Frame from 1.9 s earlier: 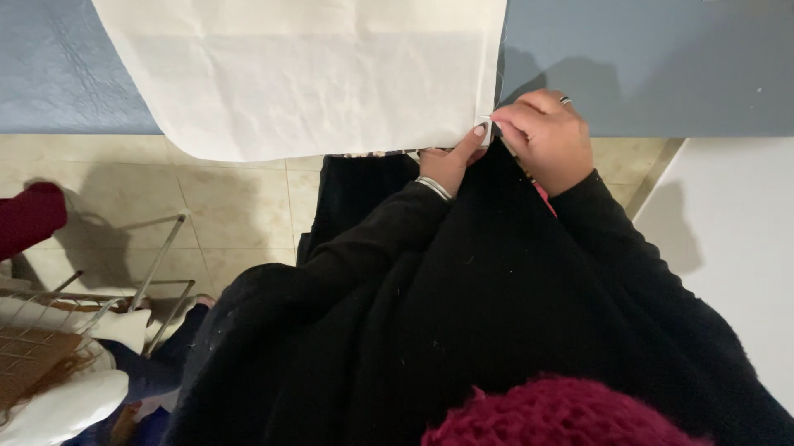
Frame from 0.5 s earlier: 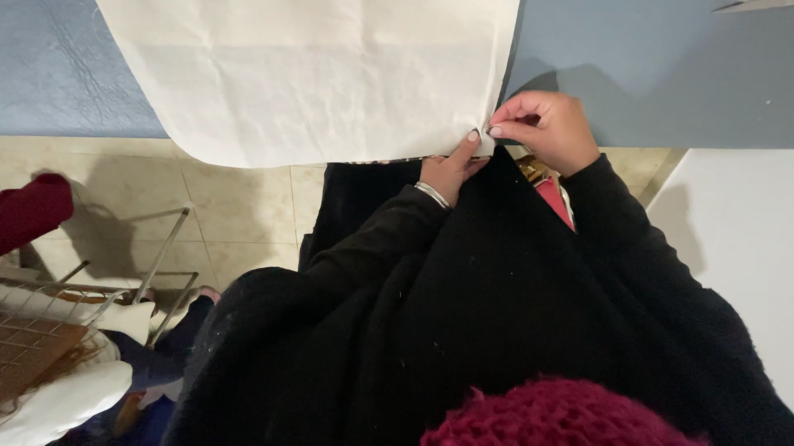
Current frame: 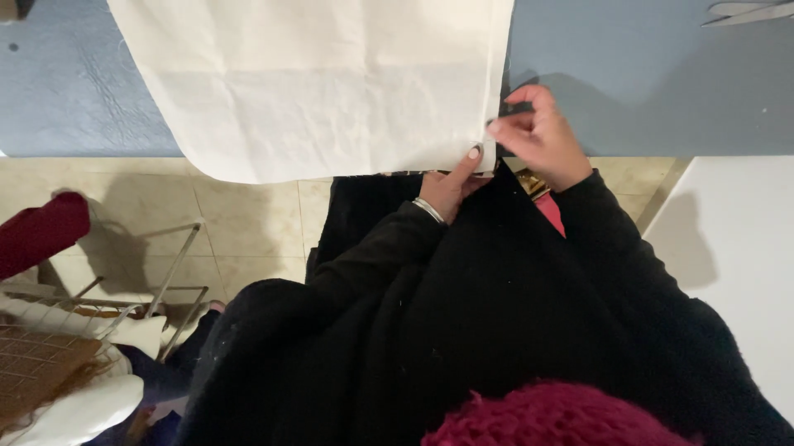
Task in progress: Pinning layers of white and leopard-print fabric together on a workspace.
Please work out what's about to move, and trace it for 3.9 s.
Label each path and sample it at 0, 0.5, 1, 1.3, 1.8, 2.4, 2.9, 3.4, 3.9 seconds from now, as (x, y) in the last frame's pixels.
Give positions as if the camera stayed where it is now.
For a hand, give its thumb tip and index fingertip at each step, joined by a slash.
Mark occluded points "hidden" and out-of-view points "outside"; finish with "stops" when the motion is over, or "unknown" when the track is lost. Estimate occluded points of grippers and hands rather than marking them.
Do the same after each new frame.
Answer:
white and leopard-print fabric layers: (316, 64) (325, 8) stops
left hand: (473, 152)/(475, 143) (462, 166)/(468, 164) (339, 219)/(330, 209) (327, 255)/(319, 248) (349, 280)/(345, 272) (287, 259)/(285, 249) (205, 178)/(205, 163) (167, 136)/(169, 120) (15, 221)/(20, 182)
right hand: (498, 122)/(513, 100) (481, 137)/(515, 101) (498, 118)/(508, 108) (476, 108)/(488, 104) (500, 75)/(503, 75) (549, 80)/(549, 82) (505, 110)/(516, 119) (533, 78)/(530, 86) outside

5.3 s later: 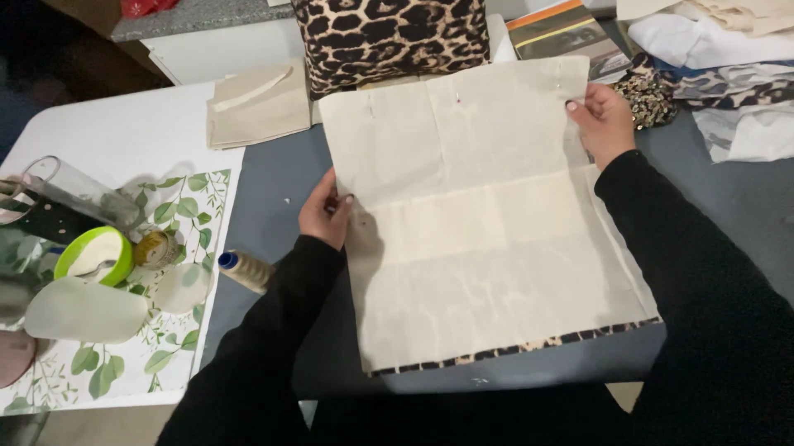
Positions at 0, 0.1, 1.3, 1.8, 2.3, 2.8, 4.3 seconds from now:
white and leopard-print fabric layers: (478, 211) (477, 207) (513, 279) (499, 288) (488, 304) (483, 303) (502, 246)
left hand: (349, 201)/(337, 169) (350, 197)/(337, 164) (408, 395)/(416, 372) (373, 412)/(371, 373) (377, 401)/(362, 353) (388, 428)/(389, 409) (388, 337)/(379, 303)
right hand: (569, 107)/(571, 97) (564, 106)/(567, 93) (491, 415)/(478, 374) (463, 397)/(443, 374) (445, 427)/(419, 411) (420, 421)/(405, 391) (476, 417)/(469, 384)

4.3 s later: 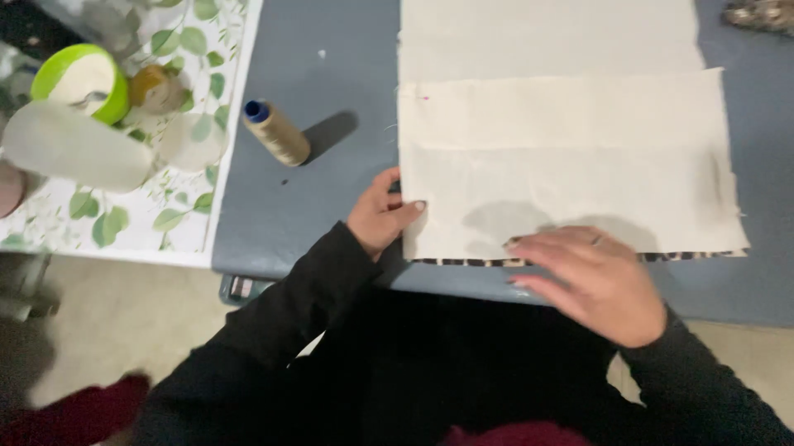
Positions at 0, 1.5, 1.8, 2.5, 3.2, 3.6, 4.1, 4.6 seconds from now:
white and leopard-print fabric layers: (564, 118) (564, 107) (539, 109) (537, 116) stops
green-headed pin: hidden hidden hidden (424, 185) (426, 190) (420, 190) (420, 187) (424, 168)
left hand: (418, 206)/(409, 174) (416, 195)/(411, 166) (412, 199)/(406, 168) (413, 198)/(405, 169) (411, 196)/(420, 193) (409, 194)/(420, 192) (406, 192)/(417, 192) (407, 214)/(388, 178)

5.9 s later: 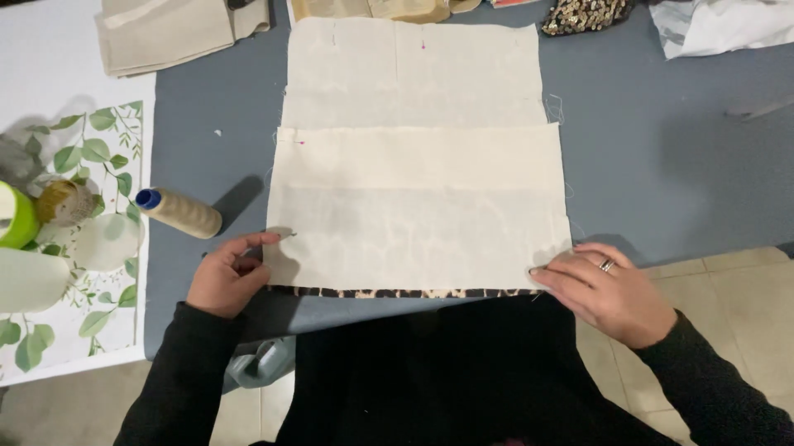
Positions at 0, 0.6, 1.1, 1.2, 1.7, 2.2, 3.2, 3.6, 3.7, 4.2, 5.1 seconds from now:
white and leopard-print fabric layers: (417, 155) (407, 180) (403, 186) (395, 183) (435, 140) (427, 161) stops
green-headed pin: (288, 235) (288, 235) (288, 235) (288, 235) (288, 235) (288, 235) (288, 235) (340, 264) (350, 261) hidden hidden
pink-headed pin: (298, 142) (298, 142) (298, 142) (298, 142) (298, 142) (343, 163) (368, 242) (371, 273) (366, 266) (422, 290) hidden
left hand: (264, 276)/(272, 243) (242, 262)/(218, 242) (238, 269)/(215, 249) (236, 276)/(208, 254) (298, 305)/(296, 273) (306, 198)/(286, 163) (298, 251)/(302, 237) (301, 277)/(308, 267) (302, 277)/(310, 265) (392, 281)/(401, 265) (555, 250)/(571, 234)
right hand: (552, 300)/(536, 274) (514, 318)/(501, 307) (526, 315)/(504, 309) (529, 315)/(507, 308) (613, 230)/(610, 239) (317, 176)/(313, 164) (329, 248)/(335, 236) (344, 260)/(349, 254) (352, 266)/(355, 260) (440, 274)/(444, 257) (648, 220)/(651, 215)

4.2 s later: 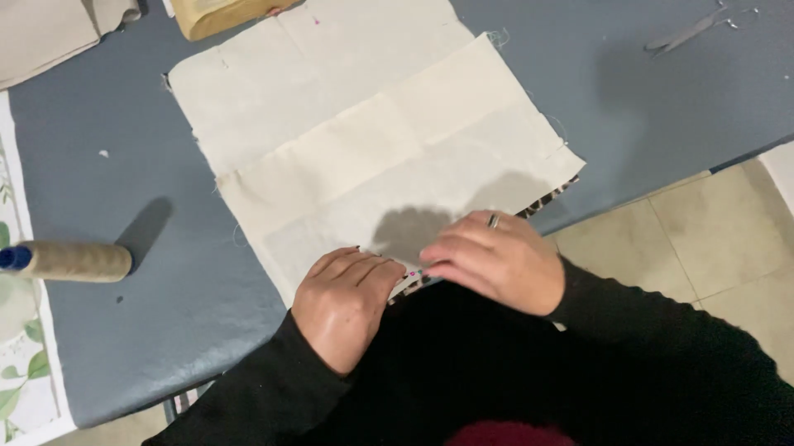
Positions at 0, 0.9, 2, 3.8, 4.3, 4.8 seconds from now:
white and leopard-print fabric layers: (366, 149) (366, 149) (380, 154) (374, 206) (374, 208) (392, 176)
green-headed pin: hidden hidden (417, 311) (301, 345) (300, 363) (308, 346)
pink-headed pin: (411, 274) hidden (421, 300) (279, 351) (285, 365) (297, 350)
white-headed pin: hidden (592, 147) hidden (299, 348) (300, 364) (308, 349)
left hand: (393, 288)/(396, 269) (531, 200)/(542, 180) (405, 310)/(407, 297) (296, 364)/(306, 356) (297, 376)/(303, 364) (304, 361)/(311, 352)
right hand: (438, 265)/(437, 246) (608, 147)/(609, 141) (578, 192)/(571, 164) unknown

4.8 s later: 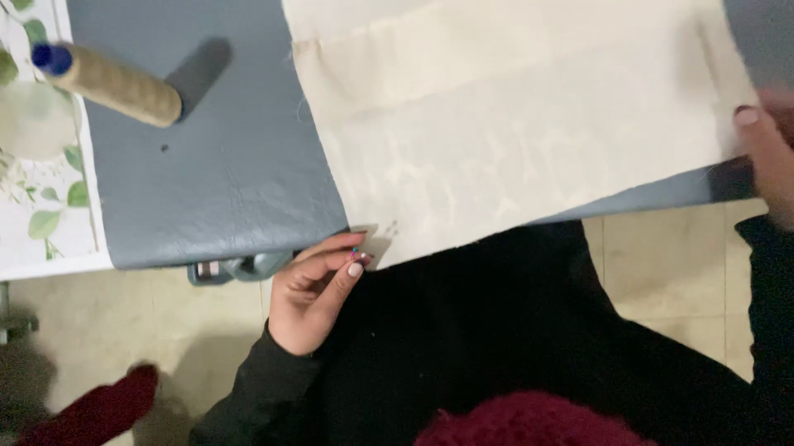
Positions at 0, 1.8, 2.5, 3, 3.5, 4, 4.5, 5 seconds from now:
white and leopard-print fabric layers: (521, 81) (479, 70) (477, 25) (461, 4) (461, 4) (461, 4) (461, 4) (507, 6)
green-headed pin: (356, 250) (357, 224) (349, 217) (291, 156) (233, 114) (299, 43) (294, 28) (319, 1)
pink-headed pin: (357, 258) (357, 230) (345, 223) (290, 164) (233, 159) hidden hidden hidden
white-headed pin: (362, 256) (363, 227) (353, 220) (300, 161) (237, 154) hidden hidden hidden
left hand: (355, 268)/(364, 260) (354, 236)/(353, 225) (335, 233)/(335, 220) (290, 186)/(302, 173) (228, 173)/(228, 159) (388, 412)/(406, 395) (301, 117)/(279, 70) (307, 39)/(255, 11)
right hand: (743, 116)/(738, 107) (719, 121)/(737, 106) unknown

